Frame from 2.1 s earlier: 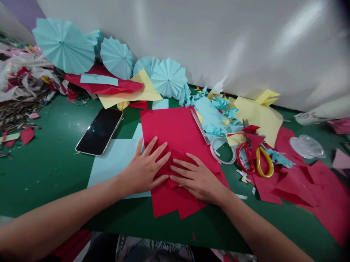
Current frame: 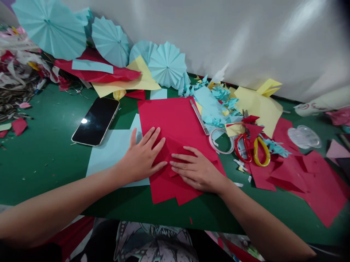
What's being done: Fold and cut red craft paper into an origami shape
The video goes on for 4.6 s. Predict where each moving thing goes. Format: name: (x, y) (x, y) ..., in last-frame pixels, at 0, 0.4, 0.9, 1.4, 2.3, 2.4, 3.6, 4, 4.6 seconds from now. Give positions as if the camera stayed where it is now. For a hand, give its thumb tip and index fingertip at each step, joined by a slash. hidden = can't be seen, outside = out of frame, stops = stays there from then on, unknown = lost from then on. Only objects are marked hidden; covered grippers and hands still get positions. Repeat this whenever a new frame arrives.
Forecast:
left hand: (165, 160)/(165, 140) (167, 162)/(164, 139) (165, 159)/(164, 140) (164, 157)/(164, 140) (167, 162)/(166, 142) (167, 162)/(166, 142) (155, 137)/(157, 132) (161, 150)/(164, 141) (159, 148)/(164, 138)

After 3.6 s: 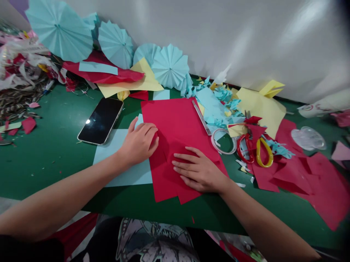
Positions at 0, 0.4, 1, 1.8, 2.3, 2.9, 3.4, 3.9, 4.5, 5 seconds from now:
folded red paper sheet with pointed tip: (184, 165) (184, 165) (184, 165) (188, 159) (195, 159) (217, 153) (200, 156) (222, 184) (222, 209) (202, 181)
left hand: (158, 137)/(160, 132) (163, 149)/(167, 141) (162, 147)/(166, 138) (157, 129)/(158, 127) (158, 129)/(159, 129) (163, 136)/(163, 135) (164, 137)/(165, 135) (167, 145)/(167, 144) (169, 155)/(169, 155) (164, 139)/(165, 135)
right hand: (182, 176)/(172, 172) (182, 176)/(172, 171) (182, 176)/(172, 173) (195, 168)/(190, 145) (195, 158)/(189, 158) (276, 135)/(217, 131) (221, 144)/(224, 127) (211, 145)/(207, 148) (212, 169)/(200, 181) (202, 173)/(211, 177)

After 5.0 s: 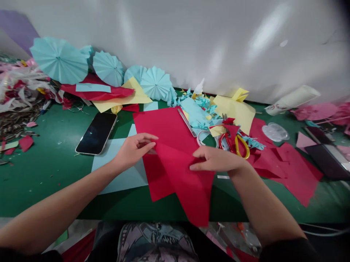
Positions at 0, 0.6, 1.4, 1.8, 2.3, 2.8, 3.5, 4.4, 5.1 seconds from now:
folded red paper sheet with pointed tip: (189, 175) (178, 142) (181, 155) (180, 165) (175, 164) (174, 164) (173, 161) (171, 167) (169, 170)
left hand: (155, 143)/(156, 140) (150, 138)/(155, 130) (151, 137)/(150, 139) (151, 137)/(152, 140) (145, 134)/(154, 135) (146, 133)/(153, 134) (148, 133)/(154, 128) (142, 135)/(150, 137) (145, 136)/(150, 138)
right hand: (189, 168)/(197, 171) (190, 155)/(182, 153) (170, 179)/(158, 165) (182, 162)/(168, 157) (173, 168)/(159, 163) (174, 169)/(157, 166) (173, 167)/(158, 162) (168, 171)/(157, 166) (158, 189)/(152, 174)

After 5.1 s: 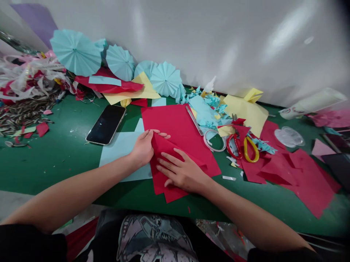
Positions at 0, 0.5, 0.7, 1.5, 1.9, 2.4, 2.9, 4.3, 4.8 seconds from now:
folded red paper sheet with pointed tip: (175, 165) (190, 162) (190, 170) (204, 161) (203, 158) (196, 163) (193, 168) (190, 161) (190, 162)
left hand: (153, 131)/(158, 132) (195, 110)/(194, 80) (201, 118)/(199, 86) (210, 139)/(220, 137) (205, 134)/(217, 132) (199, 135)/(206, 140) (199, 139)/(196, 146) (193, 139)/(191, 144) (193, 139)/(189, 143)
right hand: (163, 183)/(157, 168) (203, 101)/(196, 101) (199, 112)/(197, 119) (222, 86)/(219, 95) (216, 92)/(214, 95) (206, 120)/(209, 123) (208, 109)/(217, 123) (218, 96)/(216, 105) (215, 104)/(214, 109)

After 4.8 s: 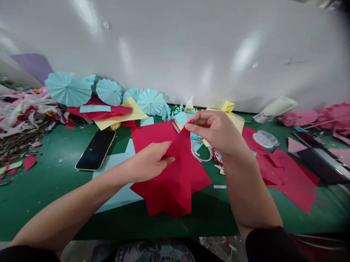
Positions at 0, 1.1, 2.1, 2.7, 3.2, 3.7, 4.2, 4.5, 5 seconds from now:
folded red paper sheet with pointed tip: (172, 177) (179, 167) (179, 153) (177, 155) (175, 161) (172, 166) (160, 147) (159, 141) (159, 150)
left hand: (174, 155)/(172, 159) (176, 155)/(184, 150) (179, 155)/(179, 157) (176, 149)/(179, 155) (173, 134)/(166, 147) (167, 128)/(160, 142) (145, 109)/(142, 121) (142, 108)/(139, 119) (152, 118)/(148, 128)
right hand: (184, 125)/(185, 128) (184, 119)/(192, 126) (183, 118)/(189, 129) (181, 122)/(187, 133) (169, 137)/(182, 146) (170, 139)/(178, 147) (181, 135)/(187, 143) (182, 132)/(191, 139) (183, 129)/(205, 137)

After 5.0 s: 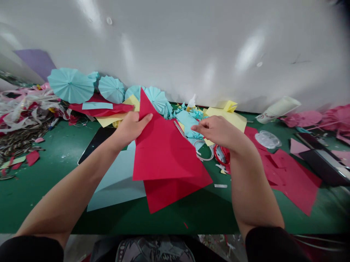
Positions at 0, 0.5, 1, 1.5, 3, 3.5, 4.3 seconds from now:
folded red paper sheet with pointed tip: (162, 148) (174, 189) (174, 191) (177, 186) (166, 146) (169, 114) (165, 120)
left hand: (155, 116)/(150, 126) (180, 147)/(163, 154) (181, 152)/(163, 155) (178, 144)/(162, 151) (137, 102)/(130, 117) (132, 104)/(133, 103) (152, 112)/(150, 112)
right hand: (186, 127)/(208, 135) (173, 134)/(179, 130) (178, 127)/(180, 128) (180, 122)/(180, 129) (188, 140)/(192, 145) (202, 114)/(195, 117) (190, 120)/(201, 93)

